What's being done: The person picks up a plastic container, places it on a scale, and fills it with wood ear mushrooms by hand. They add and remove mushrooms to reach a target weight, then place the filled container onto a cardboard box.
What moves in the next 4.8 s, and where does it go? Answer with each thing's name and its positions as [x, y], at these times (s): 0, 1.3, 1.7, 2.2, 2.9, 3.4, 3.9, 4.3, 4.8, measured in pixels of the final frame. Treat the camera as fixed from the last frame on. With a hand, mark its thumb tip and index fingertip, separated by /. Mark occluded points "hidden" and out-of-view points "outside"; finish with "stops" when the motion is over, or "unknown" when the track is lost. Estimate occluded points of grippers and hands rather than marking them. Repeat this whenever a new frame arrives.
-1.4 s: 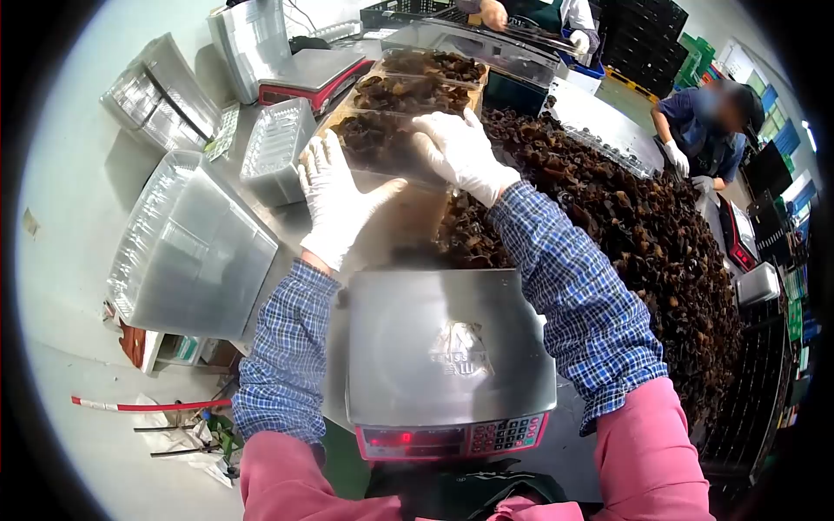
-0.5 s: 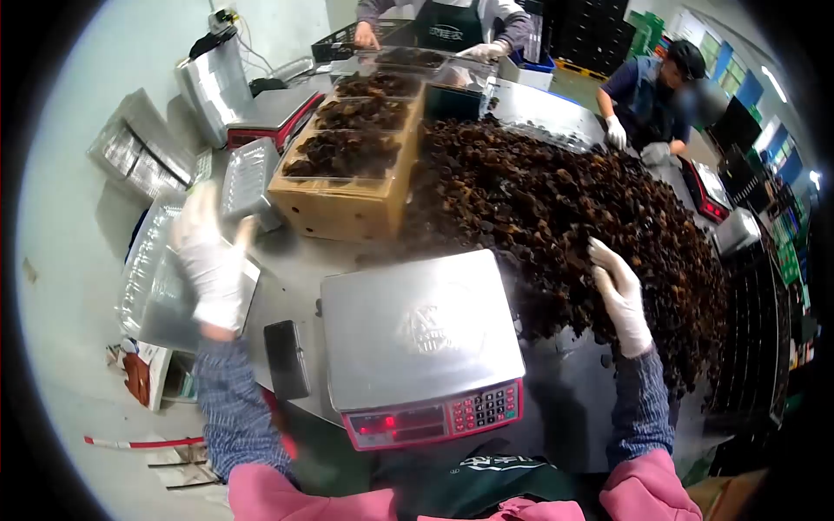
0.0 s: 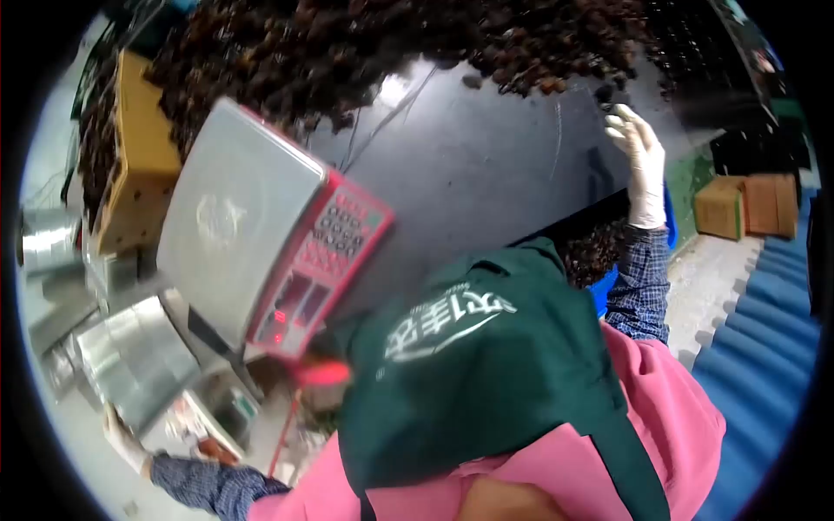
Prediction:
left hand: [109, 404]/[107, 396] [363, 233]/[338, 187] [475, 106]/[478, 85] [520, 38]/outside [477, 189]/[478, 139] [480, 186]/[476, 181] [430, 171]/[415, 142] [458, 211]/[426, 168] [501, 209]/[472, 138]
right hand: [627, 122]/[620, 108] [572, 113]/[570, 91] [498, 132]/[486, 103] [577, 46]/[582, 18] [574, 139]/[566, 118] [524, 75]/[531, 43] [544, 147]/[533, 119] [614, 160]/[619, 137] [504, 216]/[495, 175]

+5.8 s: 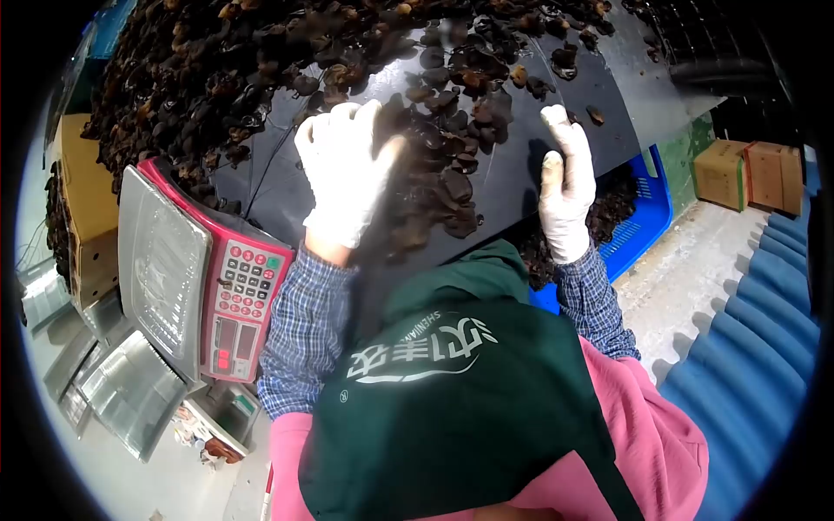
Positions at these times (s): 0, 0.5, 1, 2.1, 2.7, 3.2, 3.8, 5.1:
handful of wood ear mushrooms: [427, 182] [416, 185] [416, 187] [403, 165] [314, 151] [149, 286] [146, 296] [146, 296]
few wood ear mushroom pieces: hidden hidden hidden hidden hidden hidden [223, 353] [189, 333]
left hand: [394, 131]/[377, 103] [357, 198]/[356, 178] [344, 195]/[343, 168] [407, 174]/[373, 115] [310, 175]/[267, 110] [172, 309]/[129, 281] [176, 345]/[129, 345] [240, 389]/[230, 385]
right hand: [549, 150]/[549, 120] [471, 157]/[456, 135] [484, 92]/[482, 78] [416, 177]/[380, 113] [332, 170]/[282, 132] [157, 275]/[112, 247] [142, 267]/[124, 255] [202, 315]/[156, 336]

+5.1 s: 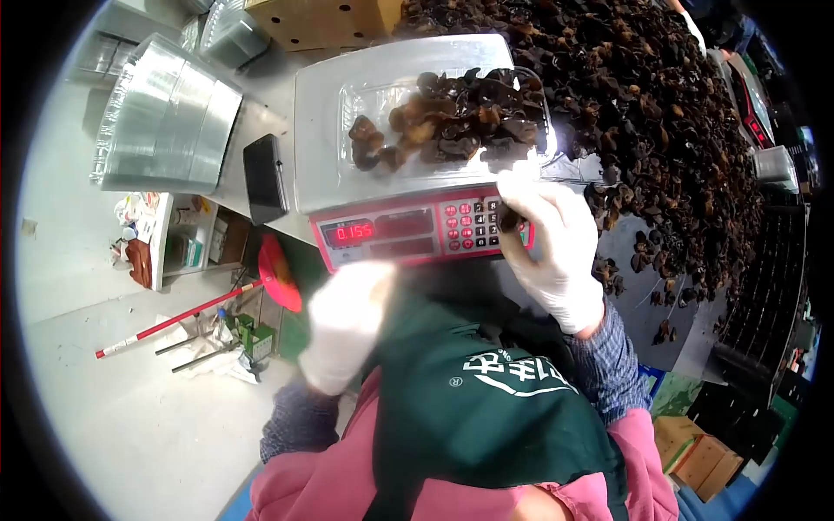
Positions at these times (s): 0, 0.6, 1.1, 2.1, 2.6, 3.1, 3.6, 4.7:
handful of wood ear mushrooms: [446, 120] [451, 107] [421, 119] [429, 122] [429, 122] [429, 122] [429, 122] [438, 122]
small clump of wood ear mushrooms: hidden hidden hidden [555, 296] [547, 292] [457, 127] hidden hidden
left hand: [382, 282]/[387, 270] [426, 146]/[393, 57] [420, 162]/[414, 86] [287, 165]/[282, 138] [289, 166]/[284, 139] [291, 173]/[279, 139] [275, 182]/[264, 151] [312, 138]/[311, 129]
right hand: [513, 218]/[502, 179] [514, 116]/[524, 54] [438, 129]/[433, 69] [590, 331]/[608, 312] [547, 301]/[559, 269] [450, 133]/[438, 81] [544, 66]/[540, 47] [559, 164]/[554, 153]

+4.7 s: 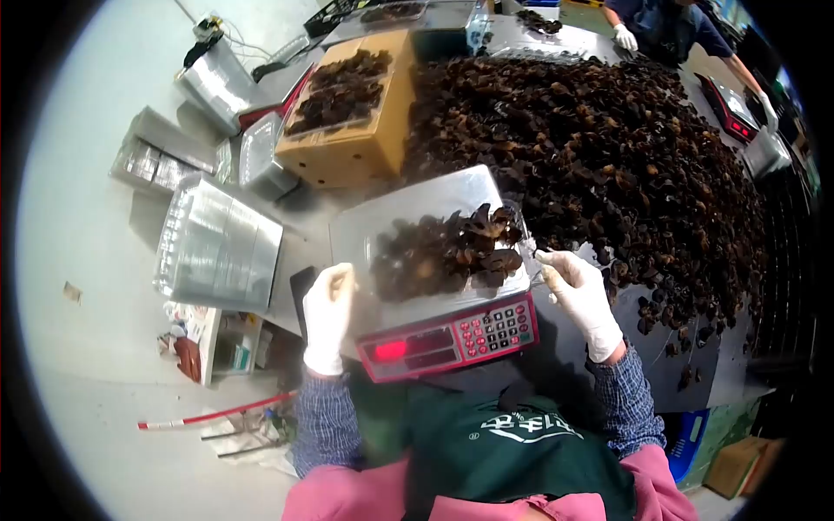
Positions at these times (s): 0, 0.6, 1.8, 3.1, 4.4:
clear plastic container: [446, 254] [393, 215] [341, 88] stops
handful of wood ear mushrooms: [446, 253] [391, 216] [340, 87] stops
left hand: [349, 277]/[348, 269] [317, 247]/[319, 247] [234, 193]/[213, 167] [209, 248]/[203, 245] [617, 308]/[619, 268]
right hand: [543, 270]/[540, 260] [467, 215]/[465, 215] [360, 104]/[364, 114] [668, 355]/[665, 344] [648, 291]/[668, 265]

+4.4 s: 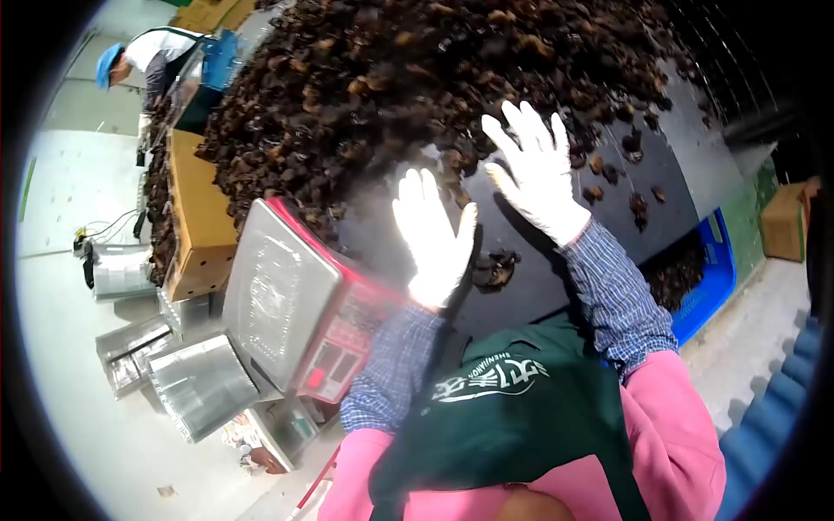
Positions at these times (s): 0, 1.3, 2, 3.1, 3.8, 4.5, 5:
handful of wood ear mushrooms: hidden [467, 232] [477, 241] [483, 258] [486, 243] [475, 242] [480, 232]
left hand: [468, 209]/[429, 173] [462, 264]/[436, 222] [464, 263]/[441, 222] [464, 261]/[438, 224] [460, 262]/[432, 225] [451, 269]/[414, 226] [399, 208]/[380, 190]
right hand: [491, 164]/[489, 118] [491, 257]/[481, 216] [536, 242]/[532, 195] [501, 236]/[480, 203] [470, 178]/[450, 149] [457, 164]/[444, 143] [474, 137]/[465, 128]

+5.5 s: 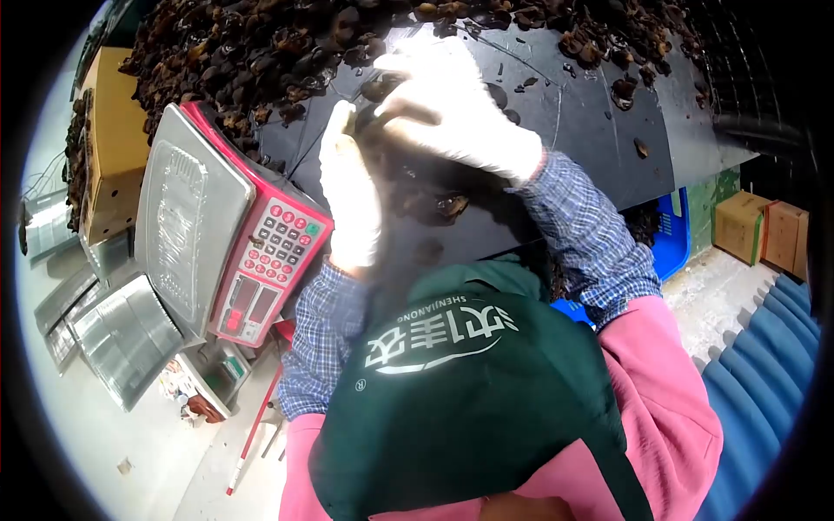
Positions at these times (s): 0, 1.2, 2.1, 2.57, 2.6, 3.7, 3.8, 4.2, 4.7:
handful of wood ear mushrooms: [410, 163] [431, 156] [220, 152] [186, 215] stops
small clump of wood ear mushrooms: hidden hidden hidden hidden hidden [405, 166] [410, 161] [206, 151] [143, 237]
left hand: [344, 132]/[352, 105] [438, 195]/[394, 111] [203, 208]/[155, 165] [180, 283]/[135, 256] [178, 284]/[134, 255] [164, 261]/[114, 235] [164, 269]/[115, 248] [184, 283]/[132, 274] [191, 285]/[133, 268]
right hand: [394, 131]/[391, 111] [455, 186]/[426, 105] [203, 206]/[148, 172] [150, 215]/[125, 184] [146, 212]/[125, 180] [397, 181]/[376, 139] [406, 166]/[388, 143] [193, 161]/[177, 151] [141, 253]/[129, 212]

